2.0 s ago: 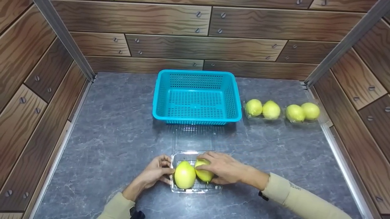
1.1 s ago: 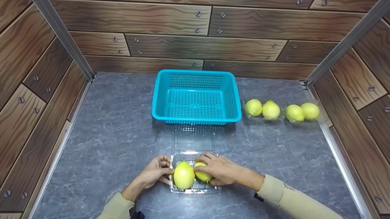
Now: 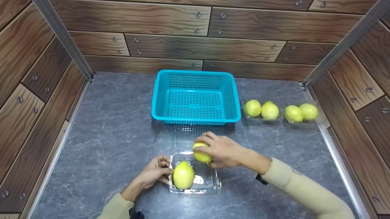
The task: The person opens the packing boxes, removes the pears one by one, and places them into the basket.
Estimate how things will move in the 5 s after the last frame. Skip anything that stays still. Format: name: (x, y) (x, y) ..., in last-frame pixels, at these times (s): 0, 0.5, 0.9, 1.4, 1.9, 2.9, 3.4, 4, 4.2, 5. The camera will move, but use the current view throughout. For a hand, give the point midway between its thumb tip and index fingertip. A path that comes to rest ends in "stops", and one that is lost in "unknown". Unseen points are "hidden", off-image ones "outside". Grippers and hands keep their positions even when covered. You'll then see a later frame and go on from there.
yellow-green pear: (202, 152) (197, 128) (192, 113) (180, 106) (177, 106) (175, 111) (171, 112) stops
right hand: (207, 159) (201, 134) (194, 119) (184, 111) (180, 109) (180, 113) (183, 111) (184, 116) (183, 122) (189, 155)

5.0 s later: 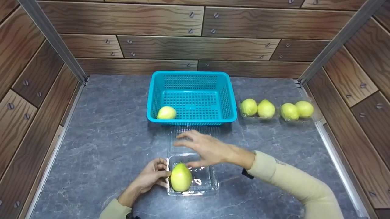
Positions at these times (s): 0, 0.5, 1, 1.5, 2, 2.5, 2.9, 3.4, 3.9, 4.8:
yellow-green pear: (181, 177) (181, 177) (181, 179) (181, 179) (181, 178) (180, 178) (182, 177) (183, 174) (186, 166) (183, 134)
right hand: (186, 157) (186, 174) (186, 181) (185, 184) (182, 182) (182, 181) (184, 181) (186, 178) (189, 171) (186, 141)

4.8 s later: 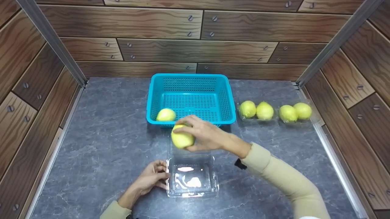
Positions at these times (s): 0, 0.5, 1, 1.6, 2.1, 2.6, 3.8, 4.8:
yellow-green pear: (183, 136) (181, 119) (182, 110) (184, 109) (184, 112) stops
right hand: (186, 143) (184, 125) (184, 114) (186, 112) (186, 115) (185, 116) (187, 115) (201, 122)

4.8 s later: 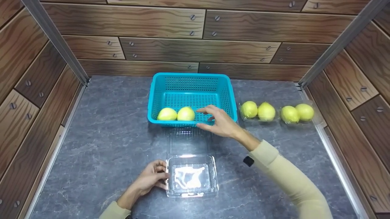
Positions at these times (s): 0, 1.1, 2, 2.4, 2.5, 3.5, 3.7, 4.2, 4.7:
clear plastic clamshell box: (191, 166) (191, 166) (191, 165) (190, 165) (190, 165) (177, 167) (173, 166) (165, 167) (156, 165)
left hand: (176, 173) (176, 173) (176, 173) (175, 173) (175, 173) (161, 174) (159, 174) (150, 174) (141, 174)
right hand: (202, 121) (220, 140) (215, 151) (213, 151) (213, 151) (203, 154) (200, 154) (192, 155) (184, 153)

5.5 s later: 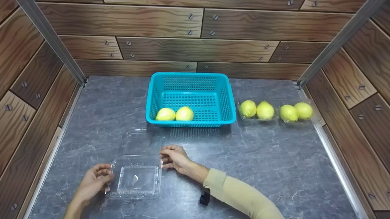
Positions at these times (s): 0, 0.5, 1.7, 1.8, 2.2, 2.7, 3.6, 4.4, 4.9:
clear plastic clamshell box: (138, 164) (132, 160) (127, 155) (127, 154) (127, 154) (127, 152) (123, 142) (123, 135) (123, 130)
left hand: (122, 172) (115, 168) (134, 178) (136, 180) (137, 185) (136, 185) (133, 173) (132, 165) (133, 159)
right hand: (167, 153) (161, 150) (157, 146) (157, 145) (157, 144) (157, 143) (151, 151) (148, 155) (148, 148)

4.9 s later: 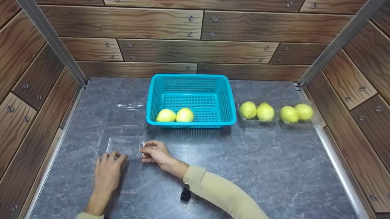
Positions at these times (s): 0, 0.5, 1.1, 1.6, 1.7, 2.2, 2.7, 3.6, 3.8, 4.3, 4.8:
clear plastic clamshell box: (124, 131) (124, 125) (125, 119) (125, 115) stops
left hand: (133, 160) (133, 152) (133, 146) (133, 141) (133, 140) (132, 136) (134, 135) (152, 131) (160, 131) (173, 130) (174, 128)
right hand: (149, 150) (148, 145) (147, 140) (146, 137) (146, 136) (147, 134) (150, 136) (179, 146) (187, 150) (209, 157) (230, 147)

